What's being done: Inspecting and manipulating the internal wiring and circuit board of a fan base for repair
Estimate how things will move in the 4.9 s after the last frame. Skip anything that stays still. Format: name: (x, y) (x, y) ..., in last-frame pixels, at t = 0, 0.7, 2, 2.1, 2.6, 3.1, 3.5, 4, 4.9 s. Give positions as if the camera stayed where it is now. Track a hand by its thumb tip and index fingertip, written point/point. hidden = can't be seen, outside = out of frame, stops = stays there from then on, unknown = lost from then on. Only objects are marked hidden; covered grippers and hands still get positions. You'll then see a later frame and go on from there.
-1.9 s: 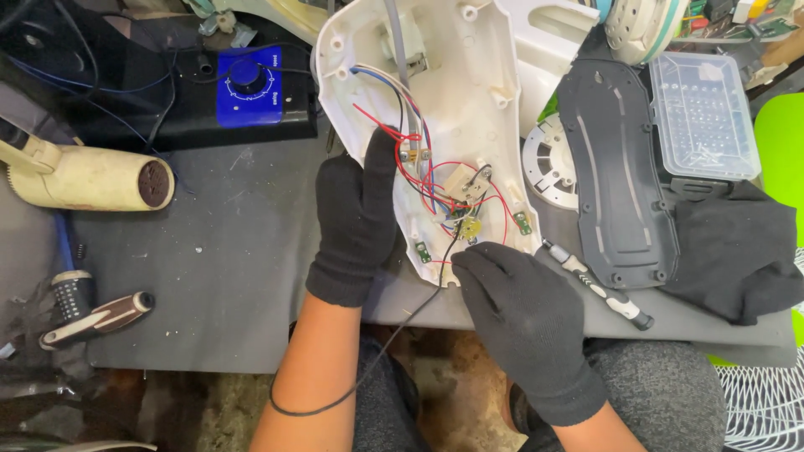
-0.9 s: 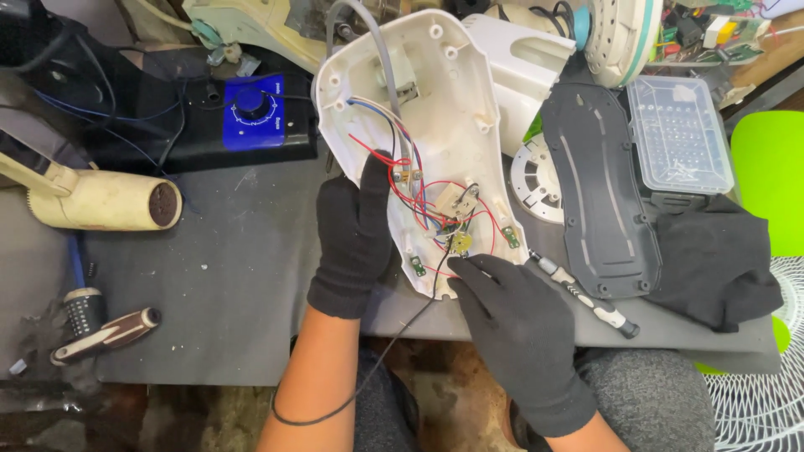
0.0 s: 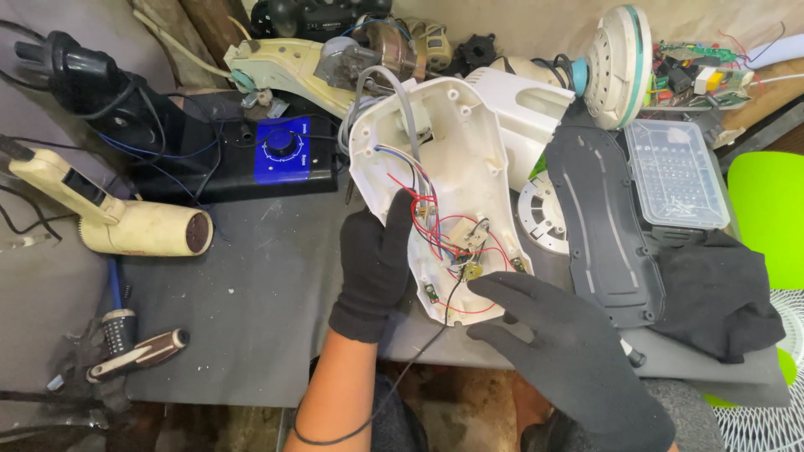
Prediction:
white plastic fan base: (440, 195) (437, 178) (430, 193) (430, 192) (430, 199) (430, 194) (430, 196) (431, 203) (423, 158)
bunch of red wires: (418, 211) (433, 223) (469, 254) (469, 262) (433, 238) (426, 252) (473, 215) (486, 233) (419, 231)
left hand: (405, 200)/(381, 251) (415, 207)/(413, 228) (409, 199)/(406, 235) (410, 200)/(395, 242) (419, 205)/(415, 223) (418, 209)/(412, 235) (402, 207)/(385, 257) (410, 204)/(413, 226) (396, 198)/(298, 170)
right hand: (477, 326)/(473, 285) (429, 226)/(422, 204) (464, 262)/(447, 244) (477, 266)/(452, 249) (470, 251)/(469, 213) (435, 266)/(395, 254) (468, 228)/(446, 217) (507, 251)/(488, 222) (428, 196)/(417, 163)

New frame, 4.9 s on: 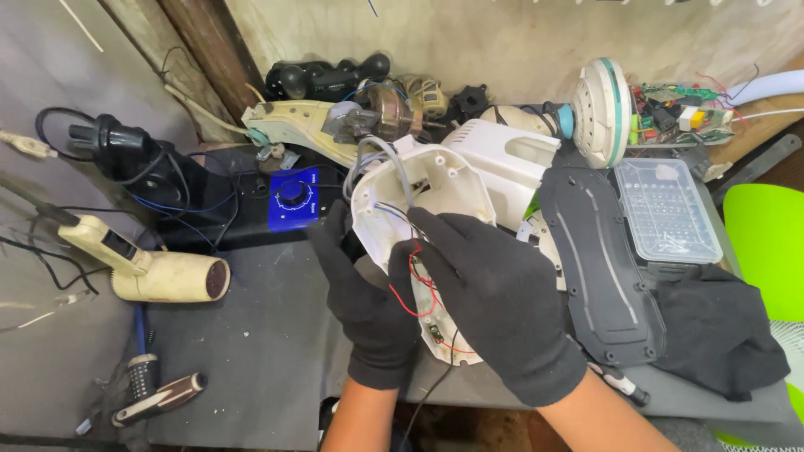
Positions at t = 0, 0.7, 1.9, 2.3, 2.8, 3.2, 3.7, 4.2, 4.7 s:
white plastic fan base: (425, 207) (427, 234) (434, 232) (433, 233) (433, 233) (436, 233) (438, 239) stops
bunch of red wires: (420, 279) (403, 274) (422, 274) (422, 279) (421, 276) (426, 279) stops
left hand: (401, 244)/(312, 222) (382, 247)/(383, 246) (386, 242)/(386, 235) (390, 241)/(387, 235) (374, 256)/(381, 236) (384, 259)/(386, 246) (424, 318)/(404, 268) (408, 333)/(348, 255) (398, 276)/(408, 275)
right hand: (429, 242)/(418, 214) (436, 272)/(422, 250) (455, 330)/(457, 288) (452, 315)/(450, 285) (471, 317)/(463, 294) stops

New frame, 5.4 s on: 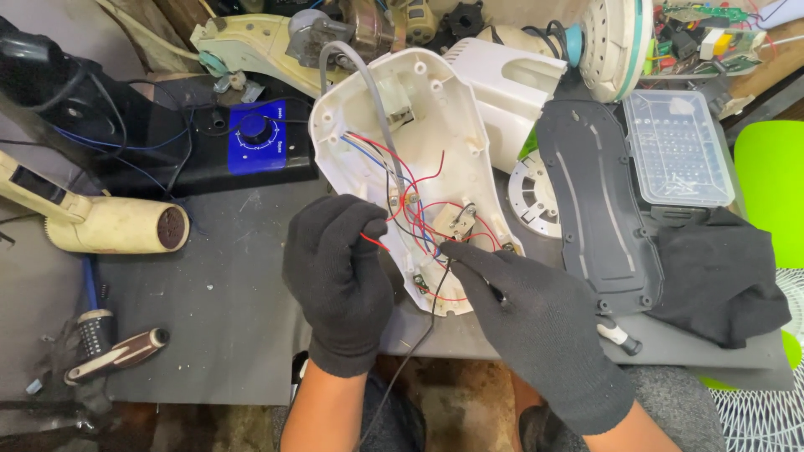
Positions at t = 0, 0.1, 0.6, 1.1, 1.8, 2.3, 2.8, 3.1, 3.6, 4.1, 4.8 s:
bunch of red wires: (404, 211) (405, 210) (407, 210) (404, 208) (406, 213) (407, 213) (411, 202) (412, 207) (416, 216) (425, 220) (423, 219)
left hand: (360, 220)/(377, 215) (360, 216)/(381, 213) (371, 213)/(386, 216) (375, 207)/(382, 205) (380, 207)/(384, 206) (387, 208)/(383, 203) (392, 209)/(391, 207) (401, 212)/(397, 208) stops
right hand: (465, 266)/(447, 245) (464, 267)/(447, 245) (464, 267)/(449, 247) (496, 254)/(483, 231) (502, 260)/(489, 242) (486, 269)/(469, 247) (477, 261)/(468, 221) (456, 207)/(456, 152) (494, 228)/(484, 217) (523, 253)/(507, 248) (485, 264)/(478, 246)

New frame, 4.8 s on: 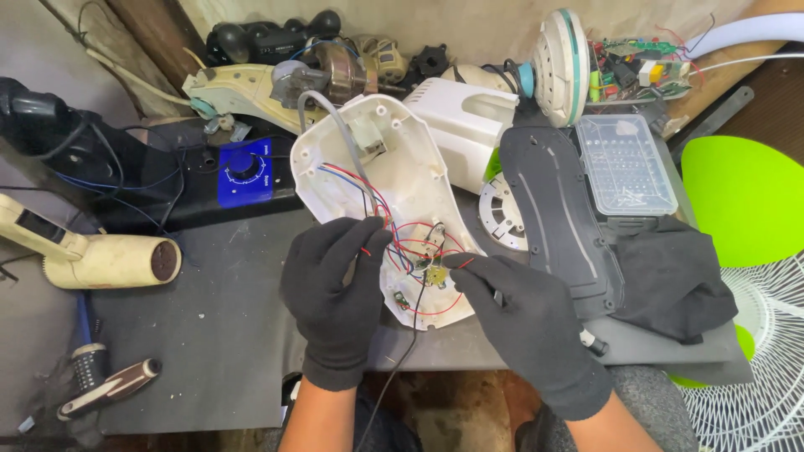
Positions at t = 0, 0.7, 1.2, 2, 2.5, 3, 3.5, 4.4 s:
left hand: (380, 228)/(375, 226) (367, 225)/(370, 214) (371, 225)/(370, 215) (368, 225)/(370, 215) (384, 228)/(378, 227) (382, 220)/(377, 221) (367, 223)/(368, 223) (439, 304)/(417, 288)
right hand: (457, 277)/(450, 261) (467, 286)/(449, 277) (443, 312)/(436, 295) (449, 298)/(432, 298) (469, 287)/(469, 272) (457, 298)/(446, 291) (462, 290)/(450, 285) (455, 287)/(439, 298)

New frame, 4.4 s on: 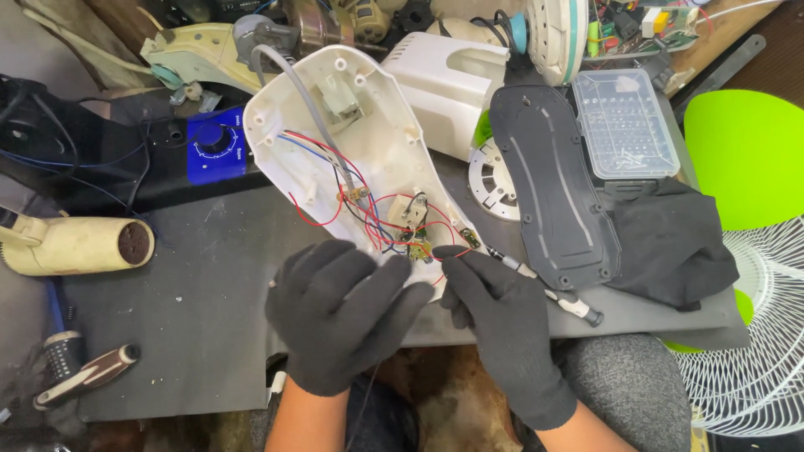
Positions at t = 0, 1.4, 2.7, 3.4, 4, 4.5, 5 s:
bunch of red wires: (371, 220) (368, 202) (372, 201) (360, 194) (359, 220) (366, 217) (363, 213)
left hand: (427, 280)/(403, 264) (443, 257)/(448, 248) (446, 259)/(439, 241) (423, 253)/(441, 240) (328, 227)/(324, 229) (343, 236)/(331, 222) (314, 214)/(291, 189)
right hand: (447, 261)/(430, 274) (481, 267)/(477, 254) (478, 245)/(464, 253) (466, 253)/(479, 291) (472, 257)/(450, 250) (428, 263)/(422, 227) (398, 224)/(396, 215)

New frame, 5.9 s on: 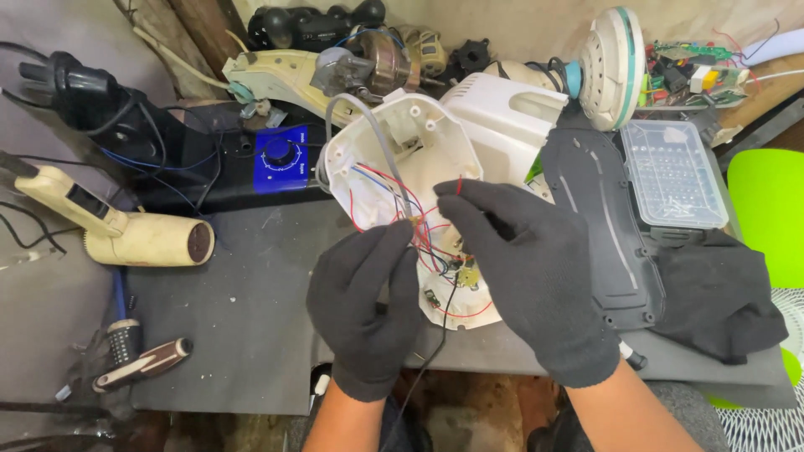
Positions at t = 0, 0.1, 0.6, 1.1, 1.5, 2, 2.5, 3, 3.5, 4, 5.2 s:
white plastic fan base: (417, 203) (417, 203) (427, 203) (422, 203) (424, 202) (425, 204) (426, 202) (429, 201) (424, 199) (432, 201) (434, 199)
left hand: (401, 249)/(405, 231) (365, 251)/(358, 240) (402, 215)/(386, 201) (392, 220)/(388, 194) (408, 204)/(398, 186) (399, 207)/(394, 202) (402, 204)/(399, 194) (373, 207)/(372, 198) (358, 213)/(350, 182) (339, 239)/(347, 183) (414, 216)/(399, 203)
right hand: (453, 202)/(447, 188) (468, 197)/(463, 182) (481, 207)/(462, 197) (482, 222)/(454, 207) (469, 221)/(441, 200) (459, 215)/(436, 198) (461, 220)/(432, 192) (466, 220)/(436, 188) (489, 229)/(468, 202) (412, 264)/(394, 234) (488, 223)/(458, 193)

